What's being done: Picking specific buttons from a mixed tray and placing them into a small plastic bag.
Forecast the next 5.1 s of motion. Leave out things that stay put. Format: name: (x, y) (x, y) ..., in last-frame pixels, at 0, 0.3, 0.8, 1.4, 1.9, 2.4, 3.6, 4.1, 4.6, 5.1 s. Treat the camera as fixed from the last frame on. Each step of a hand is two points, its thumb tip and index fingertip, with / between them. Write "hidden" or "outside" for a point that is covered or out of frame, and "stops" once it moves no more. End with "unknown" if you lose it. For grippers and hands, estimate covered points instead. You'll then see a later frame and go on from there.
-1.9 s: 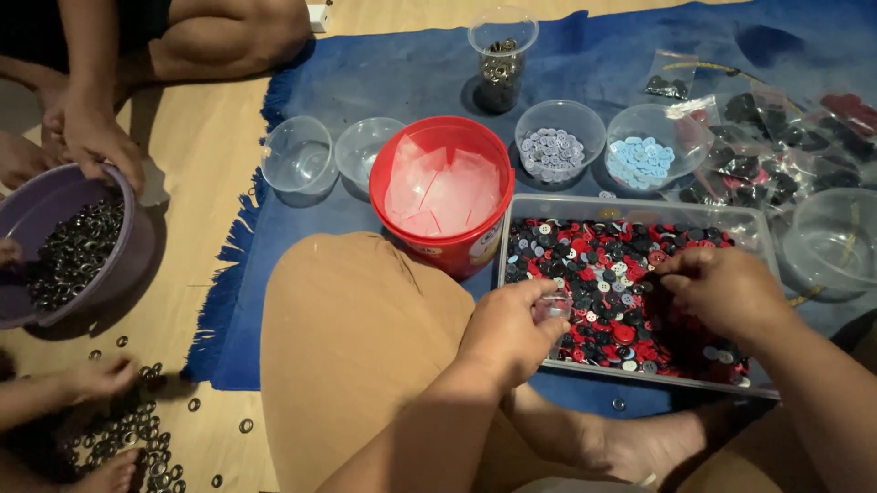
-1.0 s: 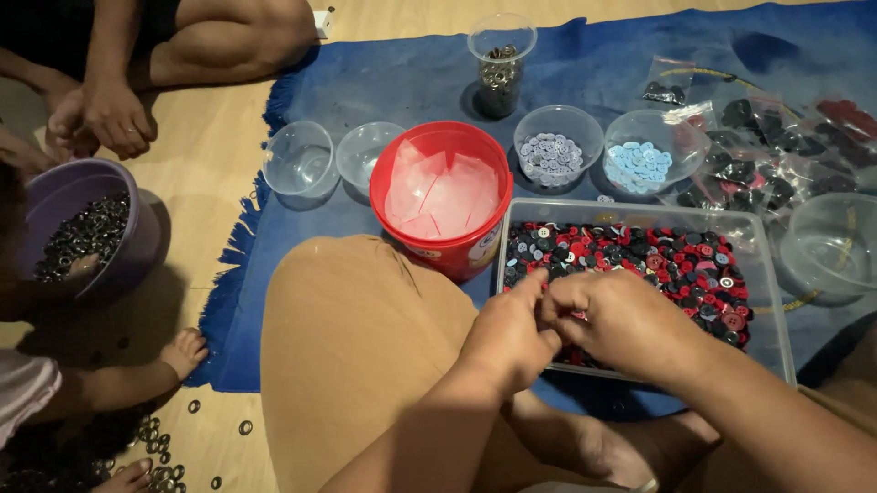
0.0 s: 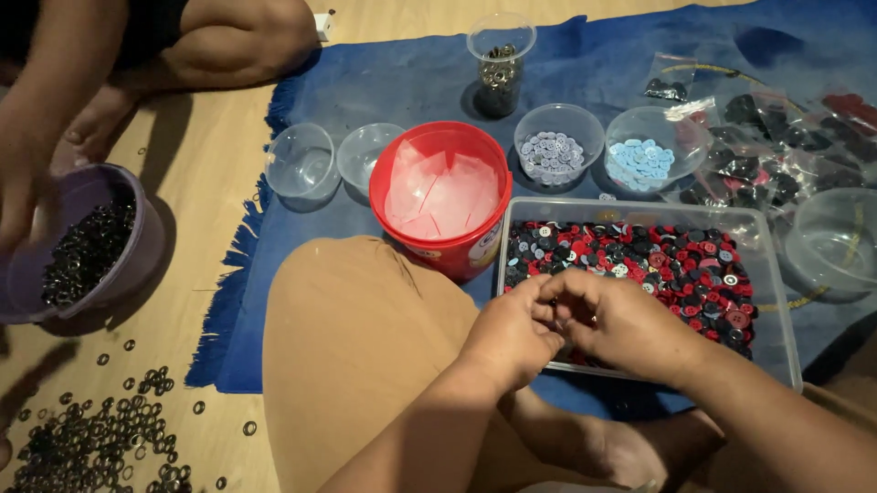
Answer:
left hand: (560, 342)/(551, 280) (561, 346)/(552, 292) (556, 346)/(551, 302) (559, 323)/(555, 314) (560, 331)/(557, 319) (562, 328)/(555, 318) (560, 338)/(557, 324) (564, 337)/(559, 327) (564, 337)/(557, 325) (564, 327)/(558, 317)
right hand: (567, 337)/(542, 306) (574, 328)/(549, 302) (575, 326)/(552, 305) (612, 264)/(605, 249) (627, 273)/(620, 259) (625, 277)/(617, 268) (631, 283)/(623, 274) (632, 284)/(623, 278) stops

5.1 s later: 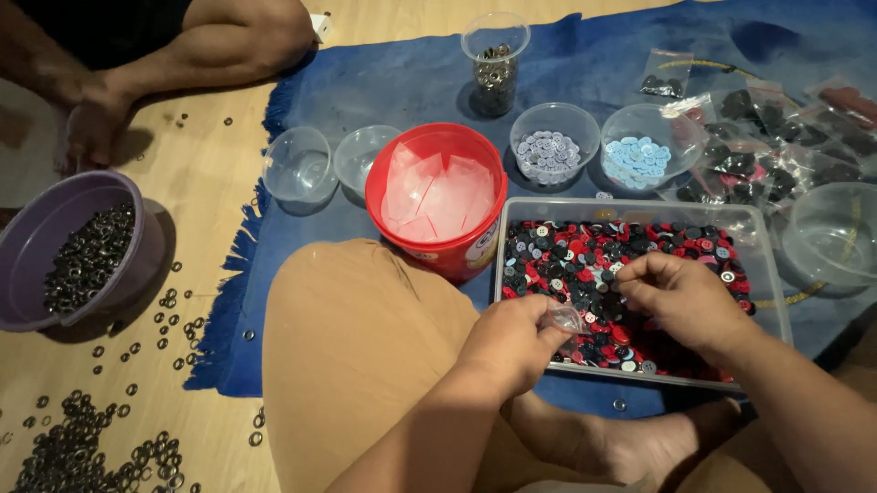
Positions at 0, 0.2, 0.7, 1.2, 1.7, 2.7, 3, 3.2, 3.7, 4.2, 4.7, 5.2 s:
small clear plastic bag: (565, 320) (564, 321) (563, 314) (561, 315) (561, 315) (566, 316) (566, 317) (567, 321) (570, 315) (563, 323) (562, 325) (544, 312)
small black button: hidden hidden hidden hidden hidden hidden hidden (643, 269) (610, 282) hidden hidden hidden
left hand: (561, 330)/(555, 319) (560, 331)/(556, 319) (560, 320)/(558, 316) (557, 314)/(554, 314) (558, 314)/(559, 315) (561, 321)/(563, 316) (563, 325)/(562, 314) (563, 329)/(561, 320) (560, 326)/(560, 318) (566, 342)/(567, 324) (588, 354)/(581, 317) (557, 330)/(549, 319)
right hand: (629, 289)/(620, 285) (628, 294)/(619, 290) (596, 324)/(593, 285) (699, 294)/(668, 279) (657, 303)/(645, 293) (656, 312)/(641, 297) (652, 301)/(647, 300) (655, 276)/(648, 277) (626, 292)/(621, 292) (584, 332)/(591, 331) (580, 335)/(590, 333) (564, 322)/(551, 315)

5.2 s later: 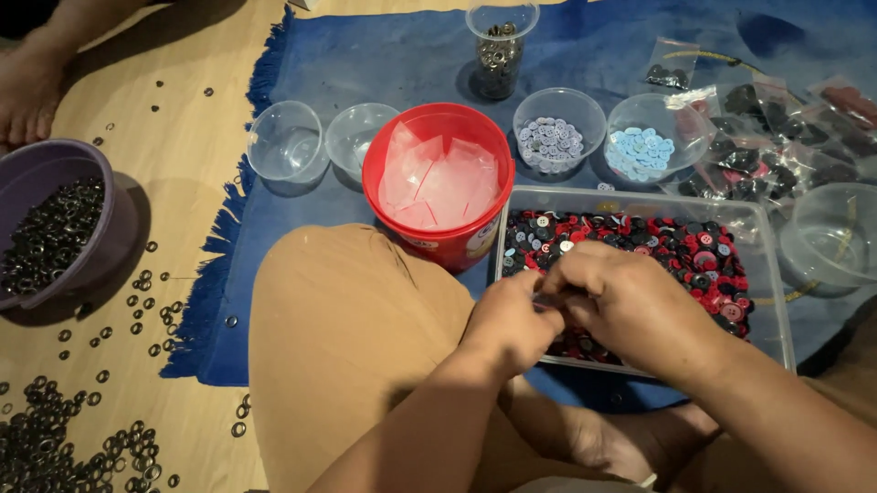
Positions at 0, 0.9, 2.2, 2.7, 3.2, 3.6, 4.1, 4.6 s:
left hand: (557, 318)/(548, 306) (555, 318)/(561, 292) (587, 313)/(569, 288) (597, 323)/(560, 310) (564, 320)/(558, 303) (566, 327)/(562, 308) (564, 328)/(557, 306) (564, 334)/(555, 310)
right hand: (568, 310)/(555, 303) (577, 319)/(575, 310) (606, 337)/(575, 312) (669, 258)/(659, 249) (661, 270)/(654, 262) (621, 310)/(610, 288) (634, 289)/(631, 280) (571, 333)/(567, 336)

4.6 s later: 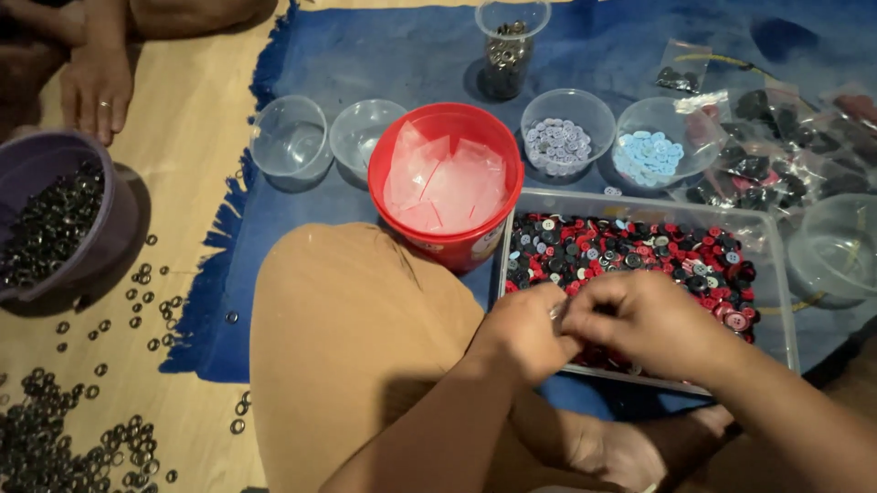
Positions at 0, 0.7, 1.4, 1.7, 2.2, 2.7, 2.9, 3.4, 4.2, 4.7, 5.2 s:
small clear plastic bag: (559, 315) (569, 324) (554, 292) (548, 295) (554, 296) (559, 300) (560, 302) (558, 306) hidden hidden (558, 311)
left hand: (571, 341)/(561, 317) (574, 350)/(566, 328) (563, 307)/(559, 283) (558, 311)/(557, 286) (563, 313)/(561, 285) (567, 319)/(564, 289) (567, 321)/(566, 291) (563, 324)/(563, 294) (566, 339)/(563, 320) (567, 337)/(574, 311) (581, 330)/(572, 318)
right hand: (578, 341)/(574, 344) (588, 338)/(584, 336) (593, 352)/(566, 323) (659, 295)/(654, 288) (702, 269)/(699, 283) (699, 278)/(688, 268) (691, 269)/(682, 279) (702, 243)/(702, 247) (568, 331)/(561, 327) (580, 320)/(588, 327) (670, 279)/(677, 255)

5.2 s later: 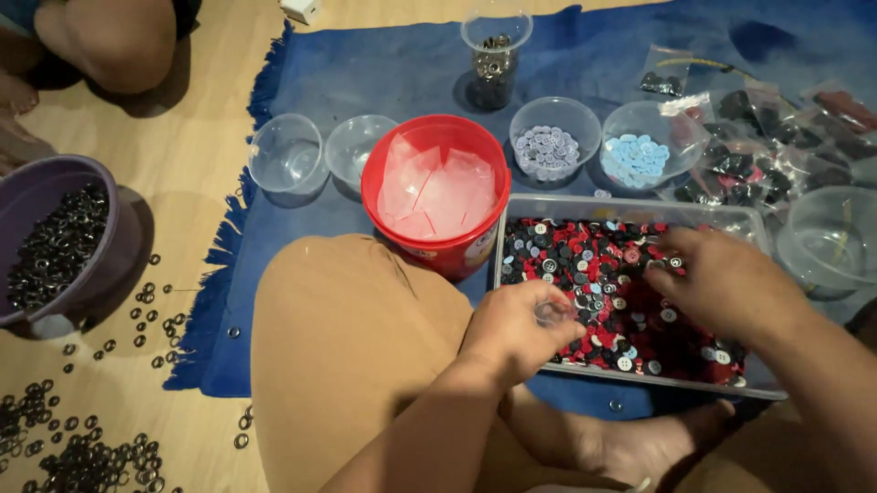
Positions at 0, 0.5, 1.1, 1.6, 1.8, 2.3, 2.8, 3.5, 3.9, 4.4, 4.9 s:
small clear plastic bag: (551, 314) (551, 318) (552, 319) (558, 327) (555, 325) (554, 327) (552, 325) (552, 326) (557, 332) (555, 325) (550, 322)
left hand: (573, 332)/(565, 321) (574, 336)/(563, 325) (576, 340)/(565, 325) (569, 346)/(561, 325) (569, 347)/(561, 327) (573, 344)/(565, 330) (569, 343)/(565, 329) (572, 346)/(562, 330) (557, 352)/(557, 333) (569, 347)/(565, 329) (572, 338)/(563, 317)
right hand: (660, 279)/(666, 255) (608, 305)/(595, 290) (699, 265)/(690, 246) (574, 324)/(559, 313) (578, 316)/(565, 303) (637, 309)/(630, 304) (659, 292)/(649, 281) (640, 284)/(632, 272) (575, 338)/(568, 343) (592, 307)/(581, 308) (676, 290)/(667, 282)

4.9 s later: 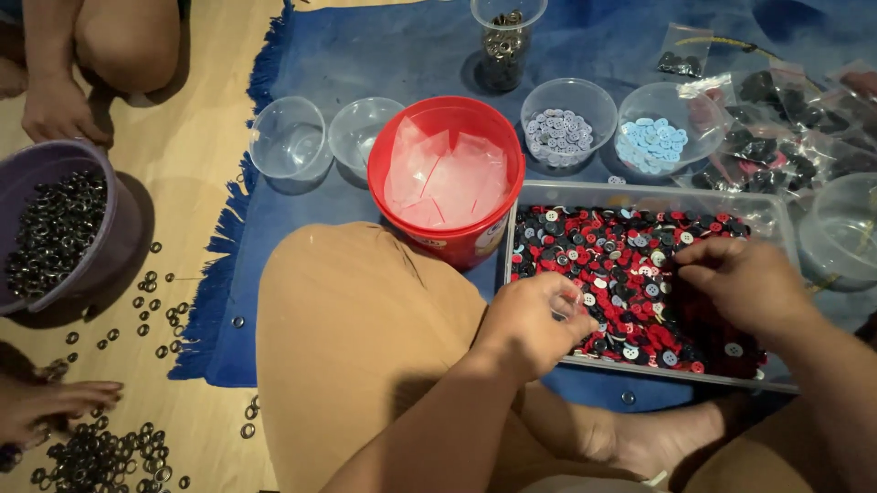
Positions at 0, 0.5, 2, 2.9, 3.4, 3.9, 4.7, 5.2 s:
small clear plastic bag: (562, 308) (562, 308) (558, 311) (568, 311) (595, 297) (597, 312) stops
left hand: (584, 325)/(575, 303) (585, 328)/(576, 309) (579, 334)/(570, 314) (575, 338)/(580, 299) (575, 301)/(574, 293) (570, 299)/(571, 298) (577, 303)/(574, 305) (579, 299)/(574, 302)
right hand: (692, 276)/(683, 268) (643, 287)/(648, 281) (599, 297)/(581, 292) (593, 328)/(598, 331) (635, 301)/(612, 292) (622, 290)/(604, 265) (607, 308)/(588, 287) (610, 305)/(599, 308)

